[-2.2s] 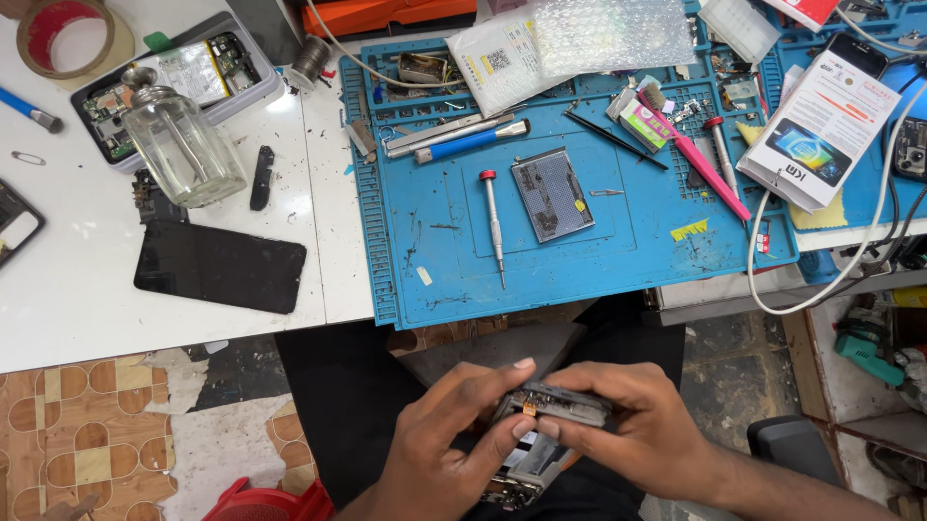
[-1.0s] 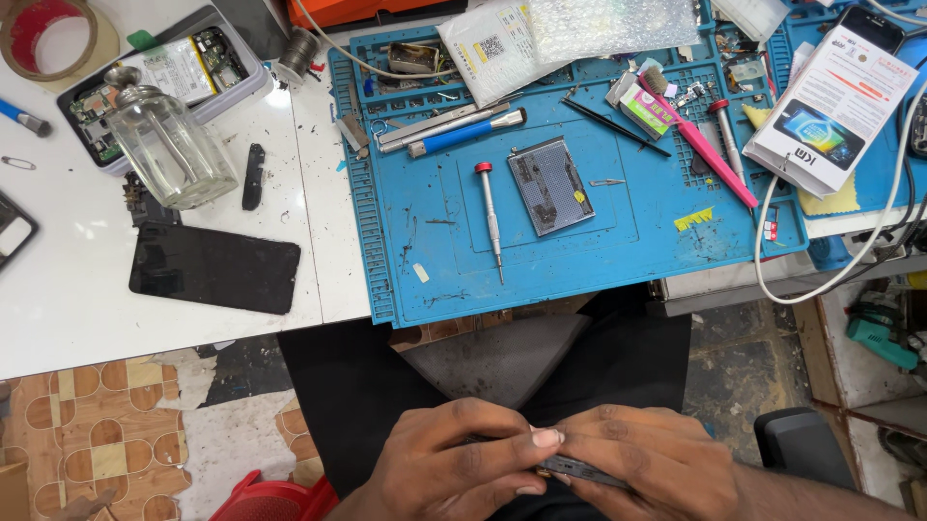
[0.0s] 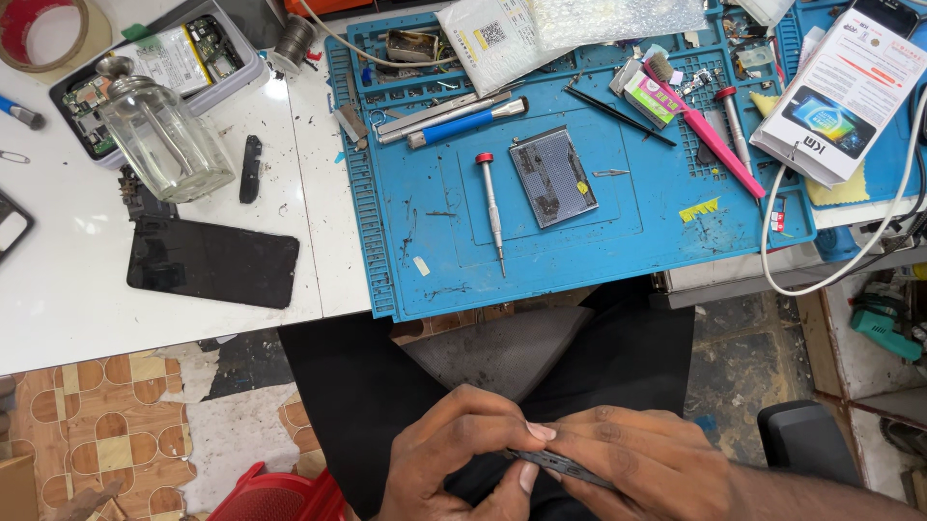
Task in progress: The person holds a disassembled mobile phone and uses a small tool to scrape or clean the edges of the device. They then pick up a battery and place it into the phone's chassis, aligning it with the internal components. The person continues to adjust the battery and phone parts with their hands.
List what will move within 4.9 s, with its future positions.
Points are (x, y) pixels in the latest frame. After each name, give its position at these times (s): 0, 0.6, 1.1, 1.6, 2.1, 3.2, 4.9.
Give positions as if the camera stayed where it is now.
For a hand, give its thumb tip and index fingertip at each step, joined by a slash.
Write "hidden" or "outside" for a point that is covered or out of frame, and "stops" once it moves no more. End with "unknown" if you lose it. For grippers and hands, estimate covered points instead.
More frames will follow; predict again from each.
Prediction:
disassembled phone chassis: (558, 466) (539, 435) (515, 341) (432, 390) hidden (397, 449) hidden
flat dark phone battery: (552, 178) (552, 178) (552, 178) (552, 178) (543, 166) (534, 166) (606, 162)
left hand: (530, 460)/(533, 436) (508, 413)/(506, 349) (427, 364)/(461, 290) (307, 322)/(395, 319) unknown
right hand: (550, 471)/(549, 430) (560, 396)/(553, 361) (594, 309)/(556, 299) (552, 452)/(530, 427) (540, 152)/(540, 139) (512, 136)/(533, 129) (609, 152)/(609, 151)

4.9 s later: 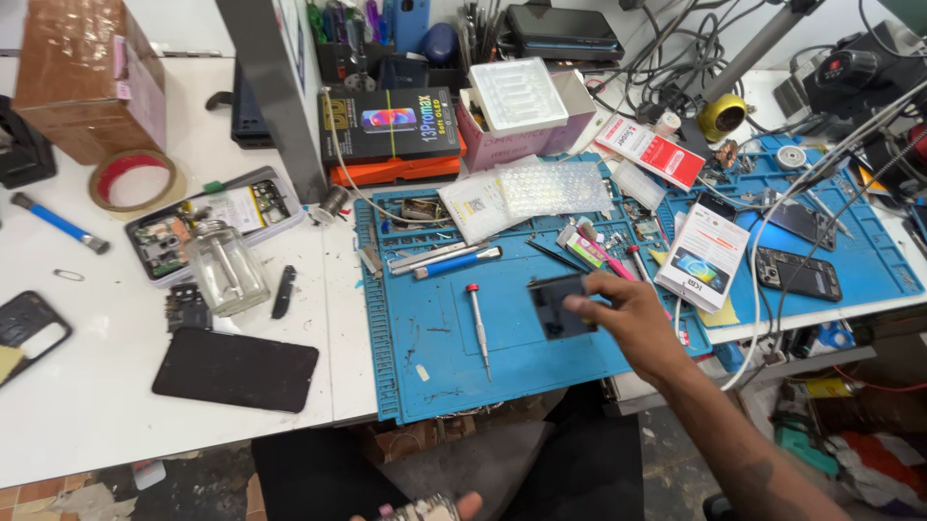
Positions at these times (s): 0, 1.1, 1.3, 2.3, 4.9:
flat dark phone battery: (563, 307) (580, 433) outside outside hidden
right hand: (564, 300)/(563, 299) (597, 426)/(551, 393) outside/(549, 503) outside unknown

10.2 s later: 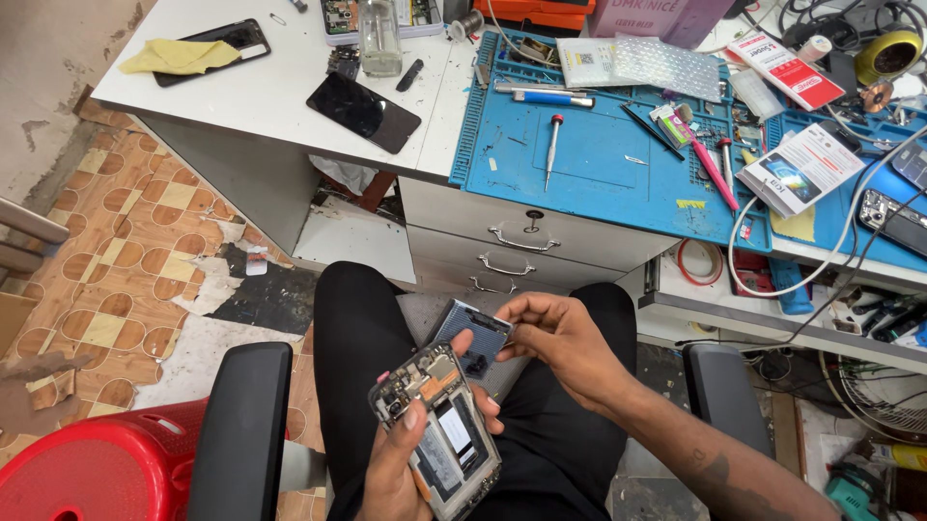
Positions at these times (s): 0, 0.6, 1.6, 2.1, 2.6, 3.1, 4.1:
disassembled phone chassis: (437, 431) (416, 429) (406, 426) (367, 402) (359, 431) (342, 476) outside
flat dark phone battery: (469, 339) (449, 334) (498, 288) (457, 349) (387, 435) (361, 479) outside
left hand: (415, 399)/(459, 348) (380, 388)/(437, 340) (344, 355)/(437, 329) (273, 368)/(357, 319) (265, 428)/(350, 352) (254, 477)/(338, 394) outside
right hand: (510, 327)/(494, 323) (496, 331)/(477, 314) (520, 289)/(495, 270) (490, 373)/(471, 331) (397, 480)/(383, 436) outside/(363, 473) outside

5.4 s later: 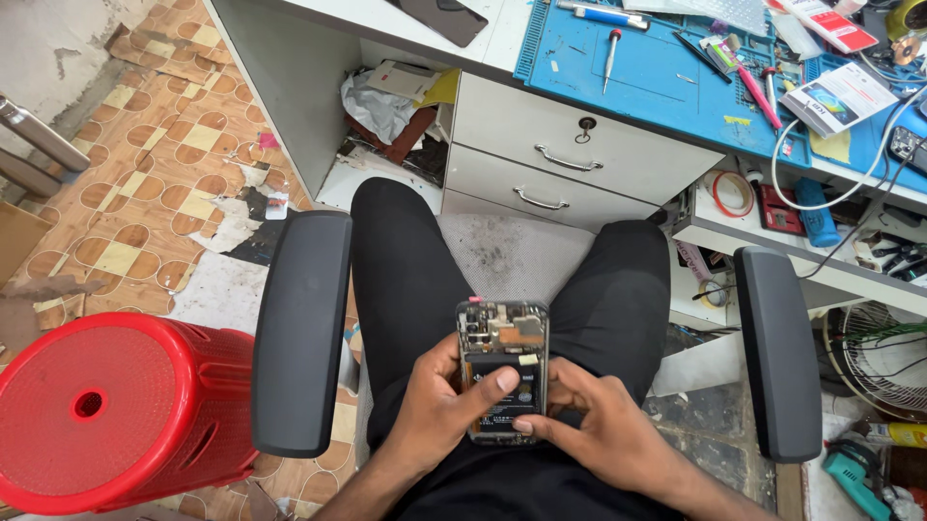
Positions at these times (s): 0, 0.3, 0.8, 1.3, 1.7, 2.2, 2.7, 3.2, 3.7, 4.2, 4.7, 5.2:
disassembled phone chassis: (503, 372) (513, 398) (515, 442) (532, 491) (527, 421) (517, 412) (512, 425) (506, 427) (514, 424) (512, 425) (514, 464) (516, 480)
flat dark phone battery: (503, 391) (506, 418) (511, 428) (516, 439) (521, 447) (527, 444) hidden hidden hidden hidden hidden hidden
left hand: (504, 375)/(512, 351) (519, 418)/(520, 397) (536, 452)/(529, 426) (525, 482)/(522, 461) (515, 445)/(476, 436) (520, 444)/(509, 433) (528, 444)/(521, 451) (514, 452)/(523, 445) (511, 449)/(515, 451) (511, 449)/(515, 444) (503, 488)/(427, 417) (523, 513)/(503, 458)
right hand: (524, 426)/(522, 382) (526, 443)/(530, 401) (526, 453)/(534, 421) (543, 486)/(547, 440) (533, 479)/(541, 431) (535, 470)/(538, 420) (536, 454)/(547, 427) (545, 451)/(544, 411) (541, 473)/(545, 431) (538, 462)/(553, 438) (534, 490)/(542, 454) (562, 506)/(574, 443)

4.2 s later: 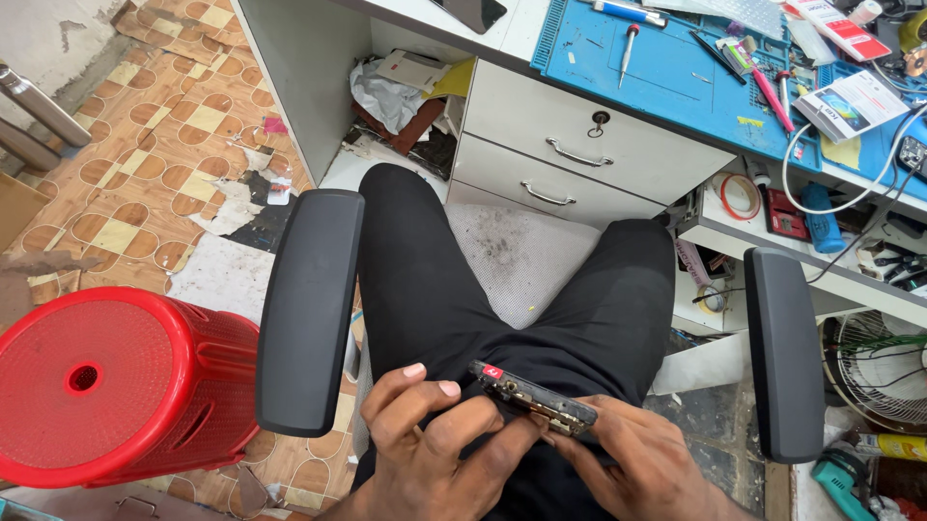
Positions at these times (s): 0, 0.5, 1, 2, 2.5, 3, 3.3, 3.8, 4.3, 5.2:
disassembled phone chassis: (532, 401) (534, 439) (535, 455) (542, 465) (549, 480) (550, 477) (549, 470) (544, 465) (516, 430) (526, 506)
left hand: (534, 422)/(540, 416) (529, 457)/(454, 384) (542, 487)/(522, 434) (535, 487)/(528, 444) (543, 499)/(530, 459) (545, 490)/(531, 452) (544, 484)/(527, 449) (540, 480)/(531, 446) (521, 436)/(511, 404) outside/(521, 471)
right hand: (554, 441)/(571, 417) (547, 469)/(558, 433) (581, 483)/(594, 420) (571, 483)/(586, 431) (564, 481)/(584, 441) (559, 482)/(586, 443) (562, 483)/(578, 442) (553, 474)/(576, 440) (551, 451)/(552, 407) (555, 499)/(557, 464)

